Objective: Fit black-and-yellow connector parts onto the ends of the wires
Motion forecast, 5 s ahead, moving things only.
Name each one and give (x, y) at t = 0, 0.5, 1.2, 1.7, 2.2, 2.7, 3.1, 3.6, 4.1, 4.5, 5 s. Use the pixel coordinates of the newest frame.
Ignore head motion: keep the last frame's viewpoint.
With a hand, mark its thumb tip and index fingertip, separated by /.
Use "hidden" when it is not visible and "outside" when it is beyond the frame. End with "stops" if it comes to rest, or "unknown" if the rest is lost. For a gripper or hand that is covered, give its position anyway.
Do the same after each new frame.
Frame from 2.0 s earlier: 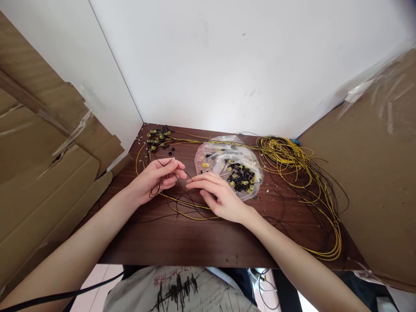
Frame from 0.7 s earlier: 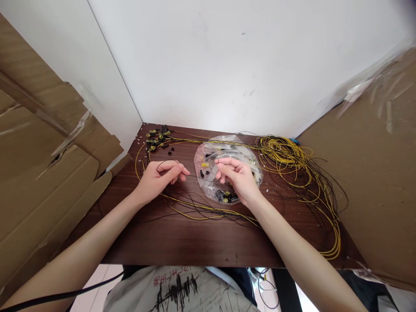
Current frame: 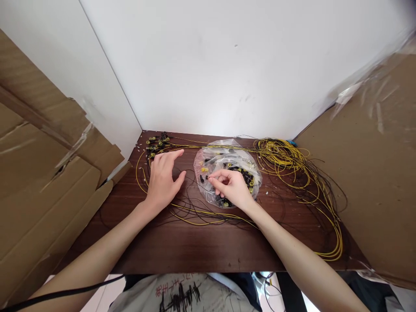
thin black wire: (200, 186) (211, 173) (205, 175) (206, 176) (209, 174) (209, 173) (209, 173) (209, 173) stops
left hand: (183, 170)/(186, 153) (205, 171)/(209, 173) (201, 174)/(202, 176) (200, 173)/(202, 176) (203, 172)/(205, 175) (203, 173)/(206, 174) (204, 174)/(207, 176) (204, 174)/(208, 176) (206, 176)/(208, 177) (205, 174)/(207, 177) (204, 173)/(204, 177)

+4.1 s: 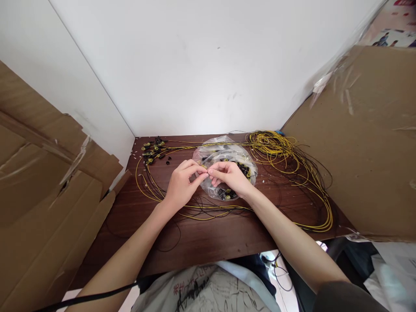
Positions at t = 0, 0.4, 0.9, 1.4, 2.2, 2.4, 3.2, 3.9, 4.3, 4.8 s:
thin black wire: (209, 172) (208, 172) (206, 173) (207, 170) (209, 158) (212, 157) (211, 169) stops
small black connector sleeve: hidden hidden hidden (202, 177) (202, 177) (202, 177) (204, 177) (205, 170) stops
left hand: (206, 174)/(208, 174) (205, 172)/(207, 175) (203, 171)/(204, 175) (199, 172)/(204, 168) (196, 167)/(196, 172) (199, 170)/(193, 183) (204, 180)/(208, 177) (204, 174)/(208, 164) (203, 172)/(205, 161) (203, 173)/(202, 159)
right hand: (207, 171)/(209, 175) (206, 172)/(208, 176) (205, 174)/(206, 176) (208, 171)/(209, 173) (223, 155)/(221, 157) (226, 153)/(224, 155) (211, 168)/(211, 170) (208, 169)/(209, 172) stops

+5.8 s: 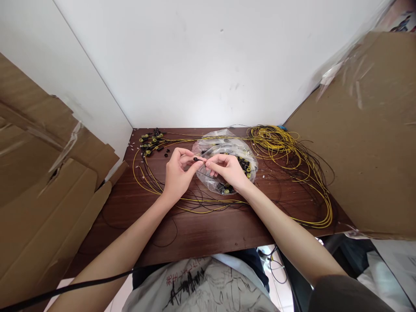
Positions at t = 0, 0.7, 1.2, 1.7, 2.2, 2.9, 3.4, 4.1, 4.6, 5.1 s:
small black connector sleeve: (196, 159) (196, 159) (201, 161) (203, 162) (204, 164) (203, 163) (201, 161) stops
left hand: (203, 163)/(192, 158) (201, 162)/(197, 157) (203, 164)/(208, 160) (205, 165)/(210, 160) (205, 167)/(212, 161) (205, 167)/(210, 162) (201, 165)/(206, 160) stops

